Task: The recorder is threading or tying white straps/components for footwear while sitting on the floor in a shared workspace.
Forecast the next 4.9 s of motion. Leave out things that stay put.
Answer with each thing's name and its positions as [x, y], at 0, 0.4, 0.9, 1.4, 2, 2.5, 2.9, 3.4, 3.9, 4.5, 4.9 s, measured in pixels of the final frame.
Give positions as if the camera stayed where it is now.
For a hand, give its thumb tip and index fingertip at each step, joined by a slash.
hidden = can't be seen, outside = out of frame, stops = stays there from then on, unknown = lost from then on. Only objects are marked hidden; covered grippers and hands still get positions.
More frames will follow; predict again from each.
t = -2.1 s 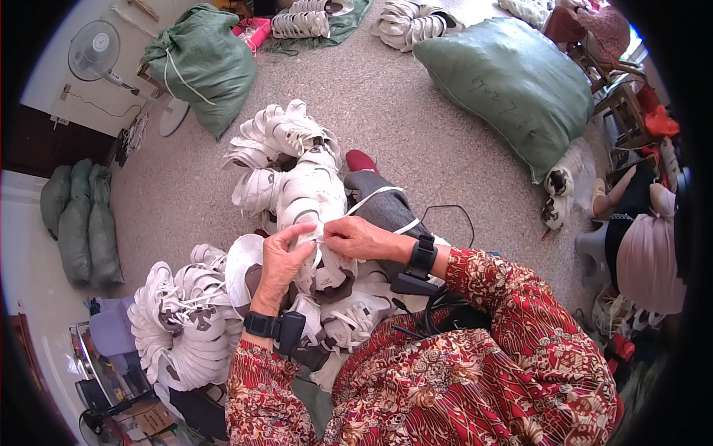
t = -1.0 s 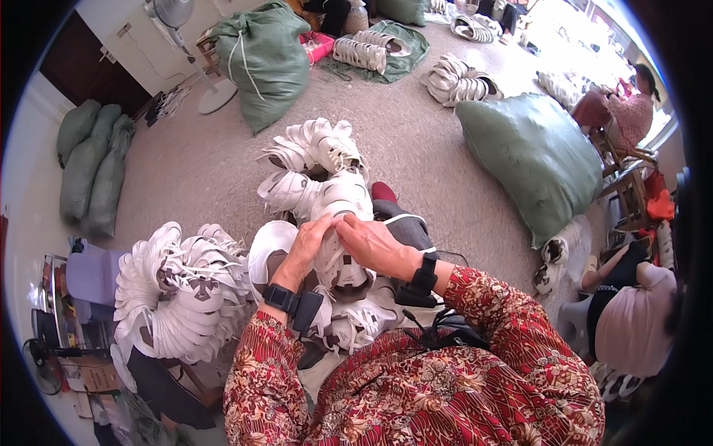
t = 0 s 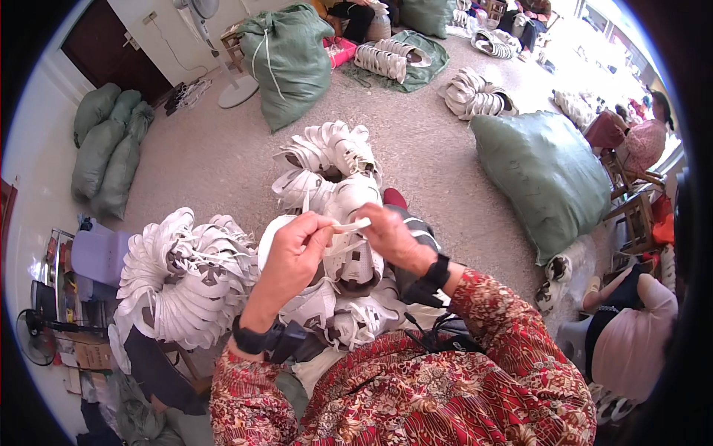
white flat shoelace: [349, 226] [376, 225] [380, 234] [377, 234] [375, 237] [374, 235] [371, 230] [372, 229] [359, 236] [368, 251] [361, 245]
left hand: [330, 231]/[336, 232] [307, 247]/[314, 247] [341, 231]/[341, 231] [343, 230]/[344, 230] [346, 240]/[349, 232] [337, 244]/[343, 226] [335, 242]/[337, 232] [334, 241]/[340, 233] [340, 242]/[338, 237] [350, 263]/[346, 255] [352, 274]/[351, 272]
right hand: [364, 222]/[359, 221] [435, 182]/[423, 185] [436, 228]/[431, 227] [378, 250]/[372, 242] [369, 263]/[361, 252] [365, 261]/[355, 248] [355, 251]/[356, 248] [343, 246]/[353, 244] [368, 278]/[369, 275] [415, 270]/[408, 275] [380, 248]/[377, 245]

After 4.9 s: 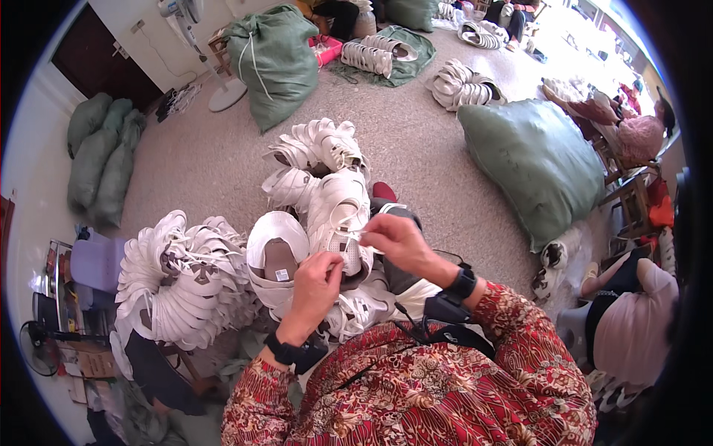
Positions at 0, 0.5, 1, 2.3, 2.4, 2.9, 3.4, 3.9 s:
white flat shoelace: [348, 235] [331, 274] [327, 262] [367, 271] [368, 270] [350, 258] [341, 251] [345, 253]
left hand: [340, 264]/[338, 262] [315, 283]/[318, 278] [321, 280]/[322, 274] [373, 287]/[369, 267] [369, 285]/[366, 270] [372, 288]/[369, 285] [368, 284]/[368, 279] [367, 281]/[363, 281]
right hand: [365, 237]/[363, 235] [341, 261]/[340, 257] [336, 282]/[332, 278] [398, 254]/[381, 252] [401, 230]/[388, 228] [345, 226]/[349, 224] [314, 206]/[313, 204] [340, 223]/[343, 221]

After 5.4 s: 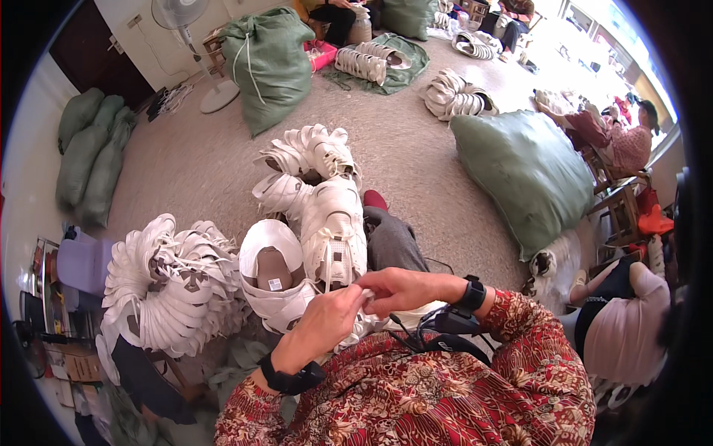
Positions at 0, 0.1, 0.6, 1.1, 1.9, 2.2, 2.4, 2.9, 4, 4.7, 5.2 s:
white flat shoelace: [348, 273] [352, 274] [344, 266] [342, 268] [340, 268] [342, 267] [335, 269] [339, 268] [338, 287] [339, 288] [332, 297]
left hand: [365, 298]/[357, 299] [372, 296]/[364, 298] [377, 304]/[370, 305] [374, 305]/[368, 304] [373, 304]/[365, 305] [376, 304]/[367, 305] [374, 304]/[366, 306] [369, 303]/[361, 305] [344, 333]/[353, 343] [355, 329]/[360, 337] [318, 340]/[328, 352]
right hand: [368, 303]/[355, 291] [387, 299]/[378, 295] [362, 229]/[358, 223] [362, 232]/[361, 236] [338, 235]/[343, 230] [329, 226]/[327, 222] [325, 219]/[322, 215] [320, 212]/[317, 208] [346, 222]/[349, 214] [352, 240]/[357, 236] [334, 217]/[347, 204]

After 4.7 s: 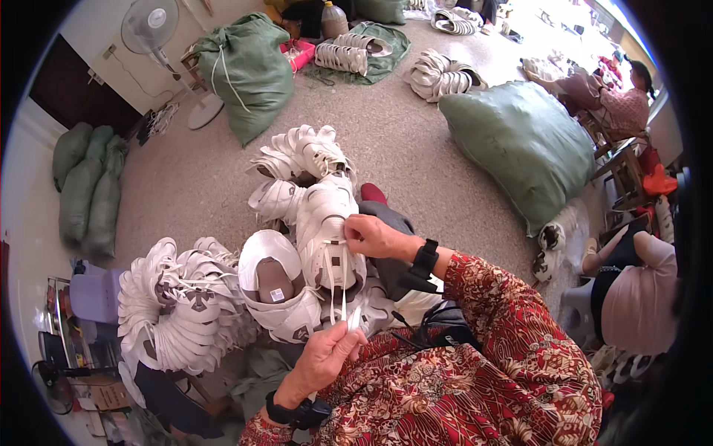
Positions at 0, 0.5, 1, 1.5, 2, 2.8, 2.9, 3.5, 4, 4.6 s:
white flat shoelace: [339, 292] [331, 303] [343, 315] [344, 312] [336, 308] [354, 286] [342, 283] [344, 263] [335, 253] [338, 251]
left hand: [356, 335]/[363, 341] [321, 347]/[334, 359] [337, 360]/[357, 362] [337, 356]/[356, 363] [346, 367]/[358, 362] [362, 337]/[360, 330] [328, 297]/[328, 289] [346, 263]/[336, 261] [276, 236]/[283, 227] [210, 301]/[211, 297]
right hand: [349, 241]/[354, 236] [329, 219]/[341, 204] [365, 231]/[367, 224] [363, 274]/[355, 270] [374, 308]/[362, 307] [346, 272]/[344, 279] [346, 285]/[346, 293] [341, 307]/[343, 306] [397, 275]/[391, 278] [532, 207]/[531, 223]

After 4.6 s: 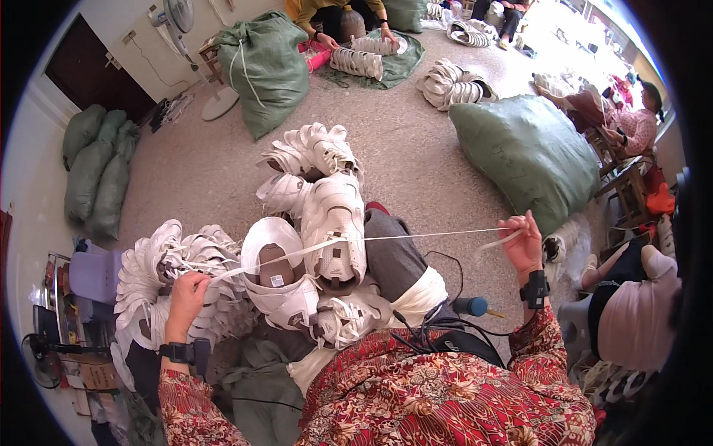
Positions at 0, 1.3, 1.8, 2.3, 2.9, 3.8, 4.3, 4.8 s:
white flat shoelace: [340, 240] [337, 236] [341, 235] [336, 242] [324, 245] [346, 240] stops
left hand: [211, 282]/[211, 279] [358, 253]/[348, 240] [352, 252]/[350, 242] [346, 251]/[351, 250] [268, 288]/[267, 280] [341, 246]/[342, 239] [336, 251]/[336, 244] [331, 248]/[331, 245]
right hand: [531, 212]/[529, 228] [364, 239]/[365, 241] [358, 238]/[363, 236] [355, 251]/[363, 248] [361, 234]/[361, 224] [361, 252]/[359, 245] [358, 249]/[359, 251] [357, 255]/[363, 251]

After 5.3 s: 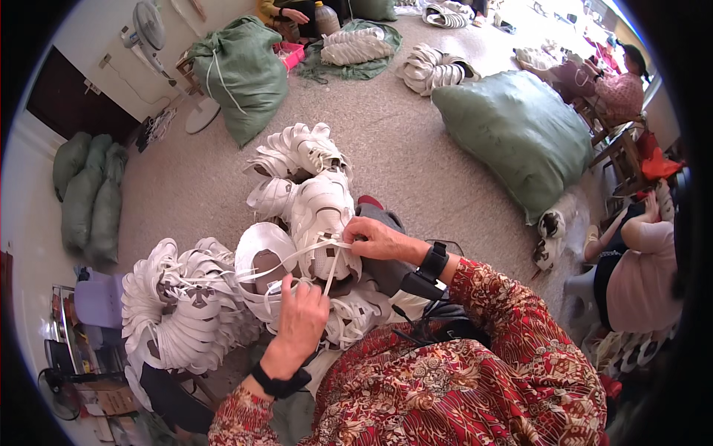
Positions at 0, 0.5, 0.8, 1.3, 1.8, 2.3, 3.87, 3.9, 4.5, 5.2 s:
white flat shoelace: [335, 258] [331, 271] [331, 243] [333, 242] [337, 233] [352, 228] [338, 232] [338, 232] [340, 227] [367, 242]
left hand: [319, 306]/[319, 305] [300, 379]/[302, 379] [325, 328]/[316, 314] [297, 268]/[299, 263] [298, 267]/[302, 259] [303, 244]/[306, 242] [314, 236]/[313, 235] [315, 238]/[313, 235] [308, 244]/[311, 233] [318, 245]/[316, 232]
right hand: [353, 248]/[348, 245] [359, 249]/[344, 242] [365, 245]/[348, 237] [356, 247]/[346, 240] [371, 196]/[363, 202] [434, 184]/[426, 185] [343, 260]/[337, 259] [342, 258]/[336, 255] [320, 247]/[326, 243] [483, 250]/[487, 252]

